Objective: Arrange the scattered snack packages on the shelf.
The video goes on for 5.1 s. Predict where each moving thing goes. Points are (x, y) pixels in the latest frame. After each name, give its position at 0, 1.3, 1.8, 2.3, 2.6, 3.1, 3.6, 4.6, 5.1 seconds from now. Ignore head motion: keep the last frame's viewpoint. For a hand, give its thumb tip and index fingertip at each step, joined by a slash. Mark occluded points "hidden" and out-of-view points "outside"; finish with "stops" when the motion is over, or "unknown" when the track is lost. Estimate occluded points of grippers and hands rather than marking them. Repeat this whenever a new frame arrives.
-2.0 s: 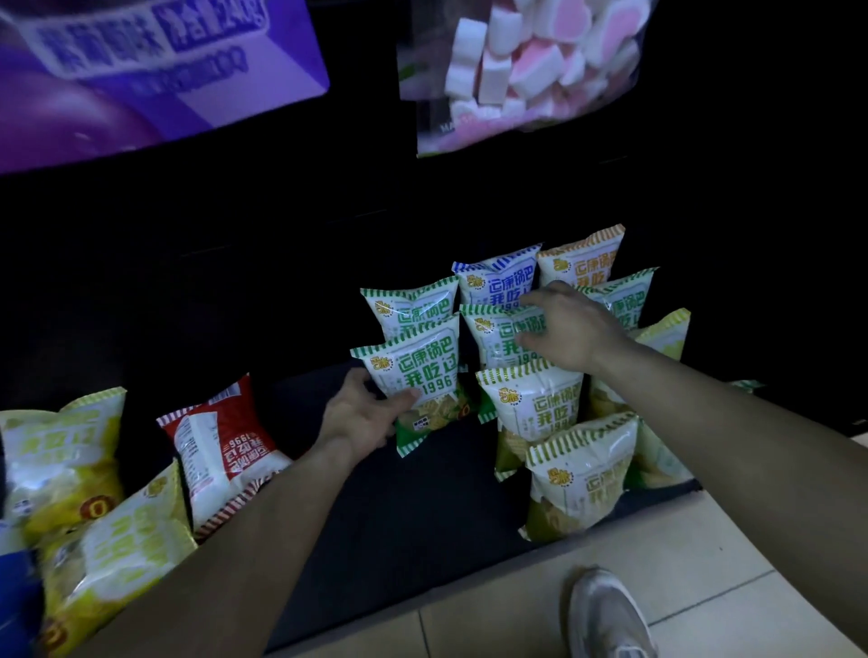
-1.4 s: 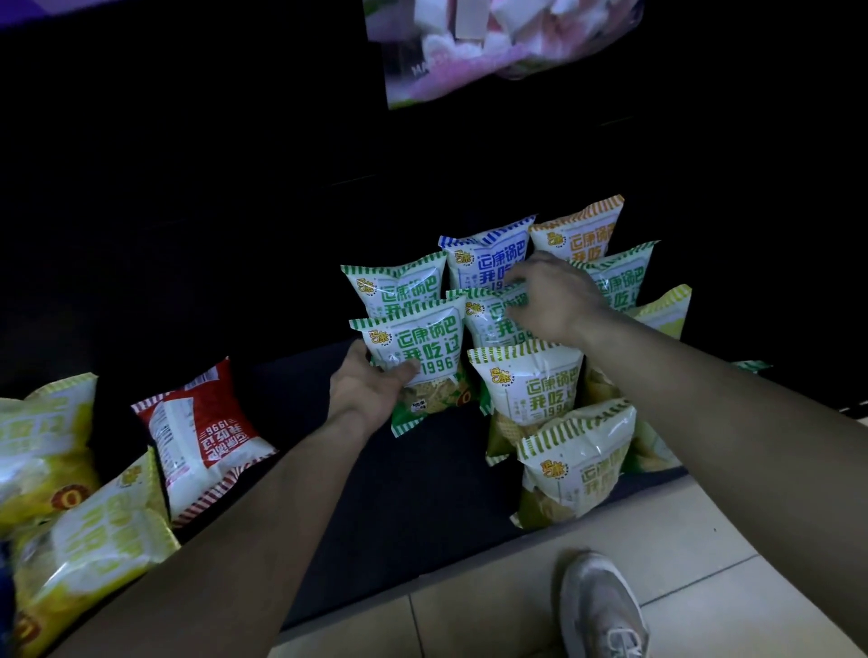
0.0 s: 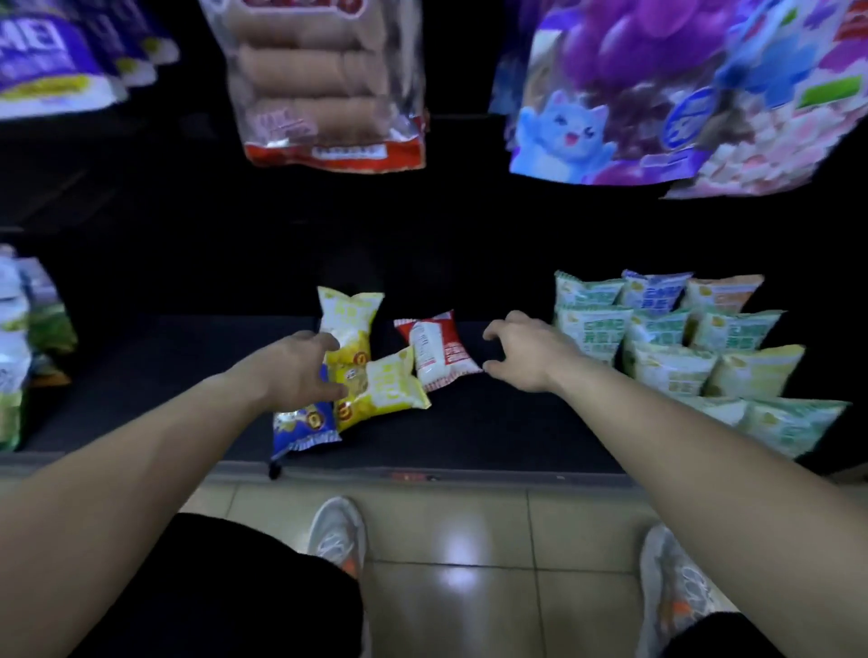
yellow and white snack bag: (384, 388) (426, 364) (529, 405) (563, 393) (568, 388) (599, 383) (606, 381) stops
left hand: (348, 393)/(334, 344) (356, 367)/(339, 326) (527, 404)/(526, 342) (571, 402)/(563, 349) (577, 395)/(571, 349) (609, 385)/(596, 342) (607, 381)/(594, 331) (369, 366)/(355, 326) (375, 364)/(360, 329)
right hand: (483, 364)/(485, 331) (450, 326)/(449, 331) (547, 333)/(551, 338) (707, 328)/(705, 311) (749, 366)/(754, 348) (739, 381)/(740, 365) (717, 375)/(717, 351) (446, 357)/(468, 346) (446, 369)/(456, 347)

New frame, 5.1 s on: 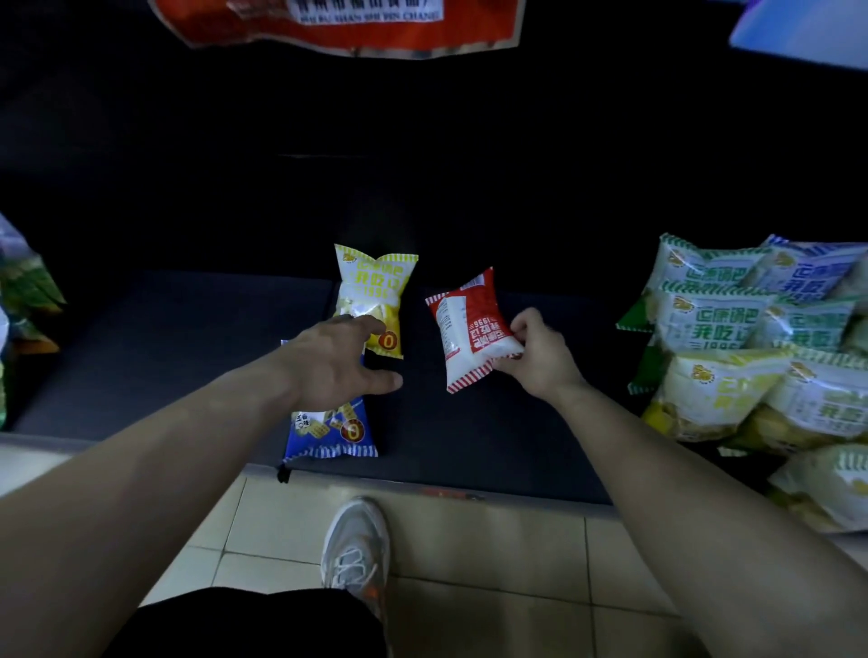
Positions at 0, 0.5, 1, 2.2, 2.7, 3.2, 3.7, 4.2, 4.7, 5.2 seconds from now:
red and white snack bag: (473, 330) (452, 324) (526, 367) (751, 442) (726, 469) (718, 464) stops
blue and white snack bag: (330, 423) (330, 423) (330, 423) (330, 423) (330, 423) (330, 423) (330, 423) (330, 423) (330, 423) (322, 397)
left hand: (403, 376)/(383, 319) (401, 374)/(382, 322) (449, 368)/(425, 292) (794, 459)/(774, 369) (742, 489)/(722, 431) (724, 477)/(700, 416) (734, 478)/(689, 389) (615, 449)/(586, 339) (221, 451)/(199, 378) (219, 452)/(210, 401)
right hand: (496, 366)/(511, 337) (492, 347)/(489, 345) (583, 290)/(588, 291) outside outside outside outside (798, 422)/(800, 343) (382, 438)/(386, 378) (306, 406)/(354, 386)

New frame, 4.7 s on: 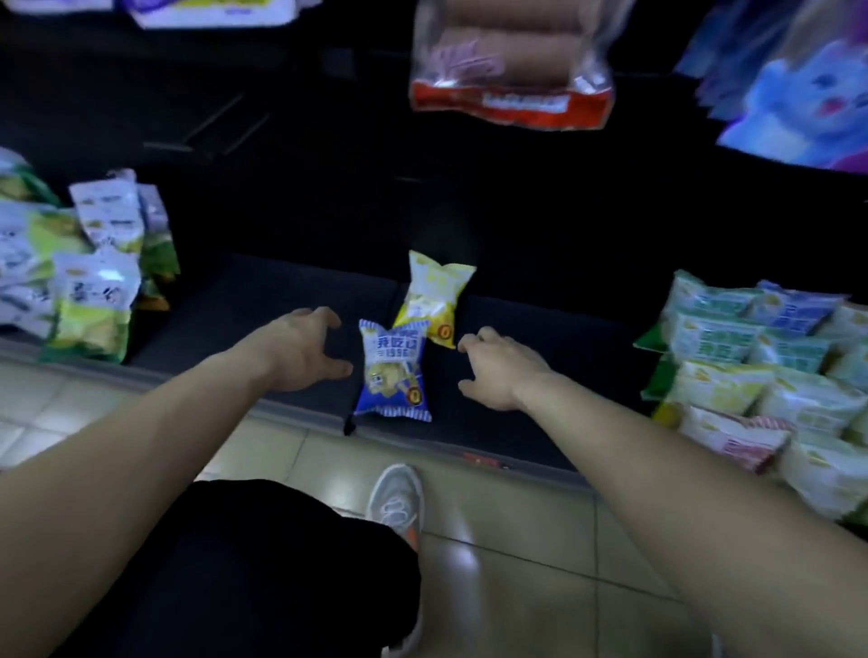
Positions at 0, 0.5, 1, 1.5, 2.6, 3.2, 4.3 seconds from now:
blue and white snack bag: (393, 369) (392, 367) (413, 368) (589, 363) (638, 325) (630, 304) (627, 298)
left hand: (352, 370)/(333, 322) (341, 377)/(328, 345) (347, 369)/(330, 332) (564, 385)/(549, 305) (632, 332)/(633, 285) (621, 304)/(620, 266) (417, 329)/(405, 294)
right hand: (461, 383)/(463, 344) (381, 370)/(416, 363) (401, 395)/(413, 366) (603, 430)/(593, 333) (767, 344)/(774, 319) (749, 344)/(760, 317) (536, 369)/(540, 330)

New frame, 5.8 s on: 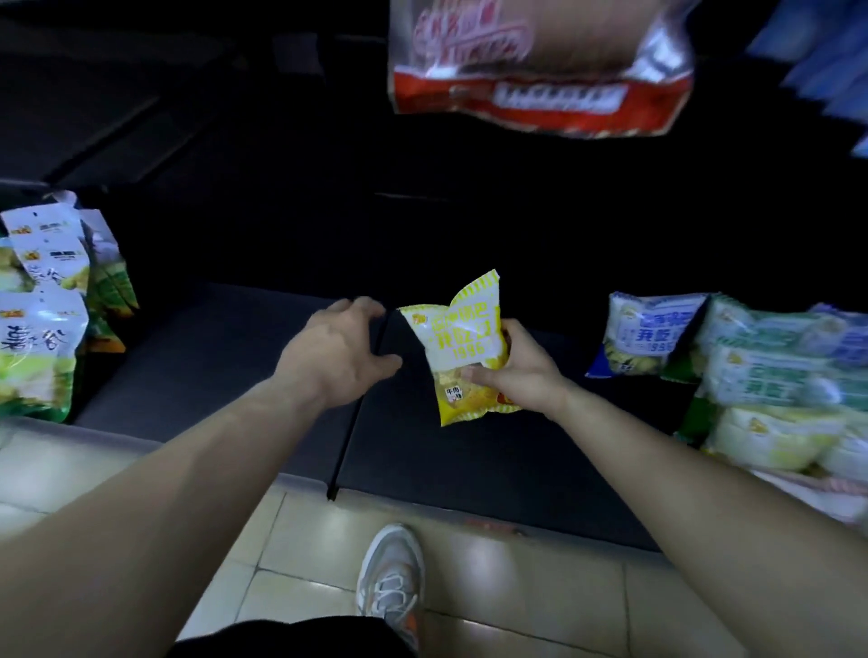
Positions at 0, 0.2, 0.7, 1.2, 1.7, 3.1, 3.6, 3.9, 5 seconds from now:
blue and white snack bag: (646, 335) (646, 335) (646, 335) (646, 335) (646, 335) (646, 335) (663, 321) (647, 318) (650, 318)
yellow and white snack bag: (462, 349) (539, 381) (760, 468) (671, 410) (679, 403) (755, 416) (690, 383) (669, 382) (658, 393)
left hand: (402, 359)/(379, 307) (476, 374)/(449, 282) (745, 490)/(714, 395) (667, 421)/(657, 354) (669, 411)/(664, 356) (746, 397)/(717, 303) (690, 377)/(670, 291) (680, 378)/(663, 298) (668, 379)/(617, 307)
right hand: (461, 372)/(485, 327) (544, 418)/(563, 346) (750, 505)/(743, 389) (861, 440)/outside (859, 419)/outside outside (776, 373)/(796, 301) (732, 381)/(750, 297) (682, 396)/(678, 339)

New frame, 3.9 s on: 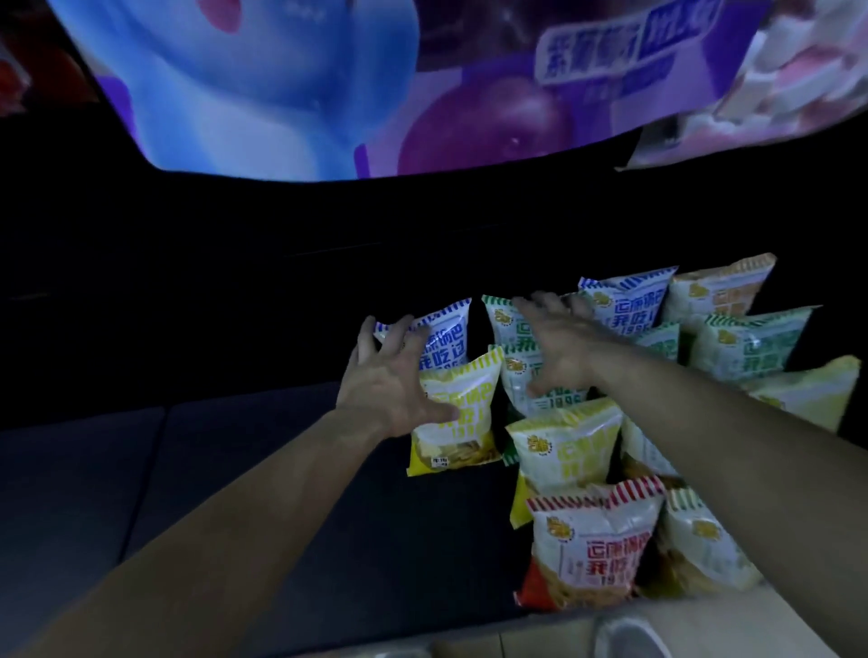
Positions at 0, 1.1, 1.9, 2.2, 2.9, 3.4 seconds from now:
yellow and white snack bag: (456, 414) (444, 433) (439, 420) (447, 412) (449, 415) (453, 429)
left hand: (460, 409)/(426, 318) (447, 414)/(375, 346) (449, 435)/(389, 347) (455, 430)/(393, 346) (453, 431)/(387, 369) (430, 433)/(353, 358)
right hand: (525, 388)/(517, 291) (464, 431)/(454, 361) (466, 401)/(450, 359) (484, 392)/(482, 330) (511, 379)/(514, 318) (576, 385)/(582, 305)

